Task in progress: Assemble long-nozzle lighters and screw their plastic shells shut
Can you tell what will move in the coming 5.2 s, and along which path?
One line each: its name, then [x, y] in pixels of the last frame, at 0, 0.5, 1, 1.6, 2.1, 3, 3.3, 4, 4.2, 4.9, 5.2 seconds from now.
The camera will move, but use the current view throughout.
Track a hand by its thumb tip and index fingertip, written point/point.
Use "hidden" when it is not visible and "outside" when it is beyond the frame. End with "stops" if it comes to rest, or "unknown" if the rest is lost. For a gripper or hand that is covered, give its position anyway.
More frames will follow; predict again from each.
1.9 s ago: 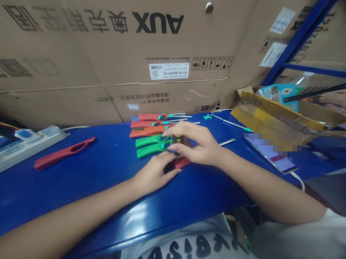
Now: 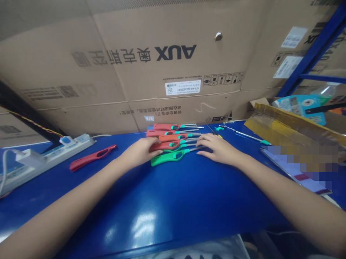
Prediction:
red plastic shell half: [92, 158] [92, 158] [96, 157] [153, 178] [176, 168] [186, 183] [181, 177] [168, 175] [177, 175] stops
red plastic shell half: hidden hidden hidden hidden [176, 161] [182, 165] [163, 163] stops
metal nozzle tube with teal tip and wires: [248, 136] [248, 136] [248, 136] [248, 136] [248, 136] [248, 136] [242, 134] [216, 138] [200, 152] [187, 169] [188, 173]
left hand: [161, 151]/[161, 146] [159, 149]/[160, 143] [108, 154]/[105, 148] [137, 187]/[147, 180] [175, 173]/[175, 156] [177, 181]/[185, 168] [172, 174]/[178, 169] [158, 166]/[165, 159] [169, 166]/[171, 150] [176, 175]/[180, 172] [178, 179]/[181, 176]
right hand: [199, 152]/[196, 149] [193, 146]/[192, 146] [196, 147]/[191, 143] [189, 184]/[179, 170] [195, 162]/[192, 164] [209, 141]/[211, 144] [245, 136]/[246, 134] [213, 138]/[212, 137] [201, 155]/[199, 153] [194, 172]/[188, 170] [194, 175]/[189, 174]

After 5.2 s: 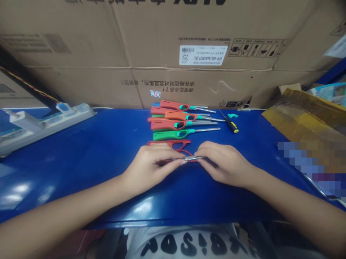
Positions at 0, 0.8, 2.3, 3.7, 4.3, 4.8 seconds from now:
metal nozzle tube with teal tip and wires: [198, 158] [213, 146] [205, 158] [210, 157] stops
left hand: [184, 162]/[187, 160] [180, 143]/[182, 150] [174, 154]/[181, 154] [177, 156]/[181, 155] [178, 159]/[180, 160] [179, 158]/[180, 159]
right hand: [201, 161]/[195, 159] [201, 150]/[212, 151] [202, 158]/[207, 162] [200, 158]/[205, 161] stops

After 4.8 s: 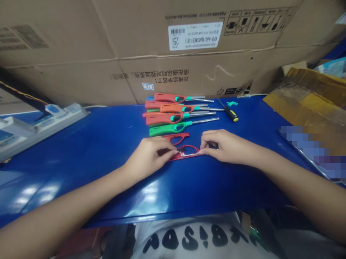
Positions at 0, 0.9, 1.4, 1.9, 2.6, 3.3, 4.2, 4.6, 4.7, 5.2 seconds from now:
red plastic shell half: [177, 155] [179, 155] [181, 155] [183, 155] [182, 155] [181, 154] [185, 153] stops
metal nozzle tube with teal tip and wires: [209, 150] [213, 150] [220, 149] [228, 147] [214, 149] [212, 149] [211, 150] [209, 150] [209, 151] [218, 148]
left hand: [177, 152]/[178, 153] [175, 159]/[179, 153] [181, 162]/[186, 150] [182, 161]/[188, 157] [178, 160]/[188, 154] [174, 161]/[186, 158] [177, 161]/[186, 155] [178, 160]/[189, 155] [179, 160]/[189, 155] [178, 155]/[187, 152]
right hand: [198, 151]/[204, 152] [200, 153]/[203, 152] [192, 150]/[194, 154] [191, 160]/[188, 160] [198, 152]/[195, 140] [198, 156]/[195, 157] [198, 157]/[189, 154] [196, 155]/[195, 155] [196, 155]/[196, 155] [233, 103]/[230, 103]

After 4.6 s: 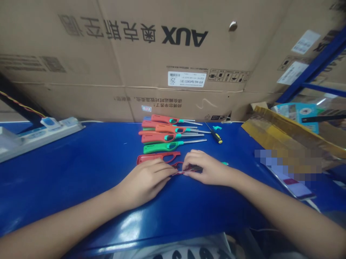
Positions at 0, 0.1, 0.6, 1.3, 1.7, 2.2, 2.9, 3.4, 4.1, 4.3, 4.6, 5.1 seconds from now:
red plastic shell half: [177, 168] [177, 169] [177, 169] [178, 169] [179, 169] [177, 170] [178, 169] [178, 168] [175, 172] [173, 174] stops
metal nozzle tube with teal tip and wires: [198, 169] [198, 169] [205, 166] [205, 166] [205, 166] [205, 166] [205, 166] [205, 166] hidden hidden hidden hidden
teal plastic trigger: [217, 128] [217, 128] [217, 128] [217, 128] [219, 128] [208, 135] [197, 152] [192, 156] [181, 169] stops
left hand: [169, 178]/[180, 173] [170, 178]/[180, 173] [170, 173]/[178, 170] [170, 174]/[179, 169] [169, 174]/[180, 170] [169, 175]/[179, 169] [171, 174]/[179, 169] [169, 176]/[180, 172] [172, 178]/[178, 174] [172, 178]/[176, 177] [172, 177]/[174, 178] [175, 181]/[176, 183]
right hand: [186, 174]/[186, 173] [186, 173]/[186, 173] [218, 128]/[216, 127] [220, 128]/[221, 124] [217, 131]/[216, 130] [206, 127]/[204, 130] [202, 153]/[197, 147] [196, 158]/[197, 157] [187, 170]/[186, 171] [185, 172]/[186, 173] stops

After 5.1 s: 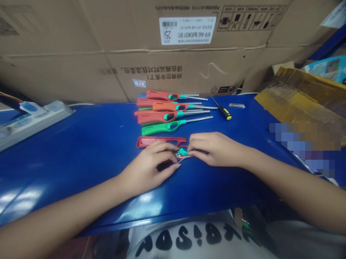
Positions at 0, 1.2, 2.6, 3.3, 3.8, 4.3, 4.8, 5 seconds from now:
clear fuel cartridge: [237, 106] [237, 106] [237, 106] [237, 106] [237, 106] [237, 106] [237, 105] [220, 97]
left hand: [177, 163]/[178, 165] [174, 162]/[178, 155] [170, 163]/[181, 147] [175, 158]/[182, 150] [169, 162]/[178, 149] [171, 159]/[180, 149] [172, 157]/[182, 148] [173, 156]/[179, 137]
right hand: [191, 153]/[190, 155] [195, 153]/[191, 155] [188, 157]/[185, 145] [194, 156]/[188, 150] [196, 144]/[193, 139] [232, 99]/[233, 93] [237, 108]/[237, 107] [220, 105]/[218, 100]

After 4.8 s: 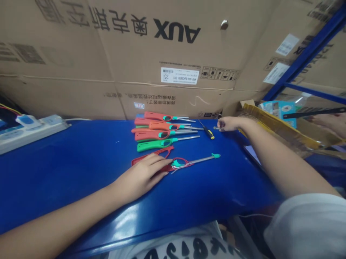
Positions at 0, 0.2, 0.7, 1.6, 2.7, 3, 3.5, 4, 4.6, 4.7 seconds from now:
clear fuel cartridge: [218, 128] [205, 122] [174, 163] [173, 165] [161, 164] [164, 163] [162, 165] stops
left hand: [165, 172]/[175, 163] [166, 170]/[173, 154] [168, 169]/[174, 166] [169, 170]/[173, 170] [167, 168]/[169, 166] stops
right hand: [220, 130]/[219, 129] [206, 127]/[204, 124] [174, 169]/[170, 162] [175, 167]/[175, 166] [178, 167]/[175, 169] stops

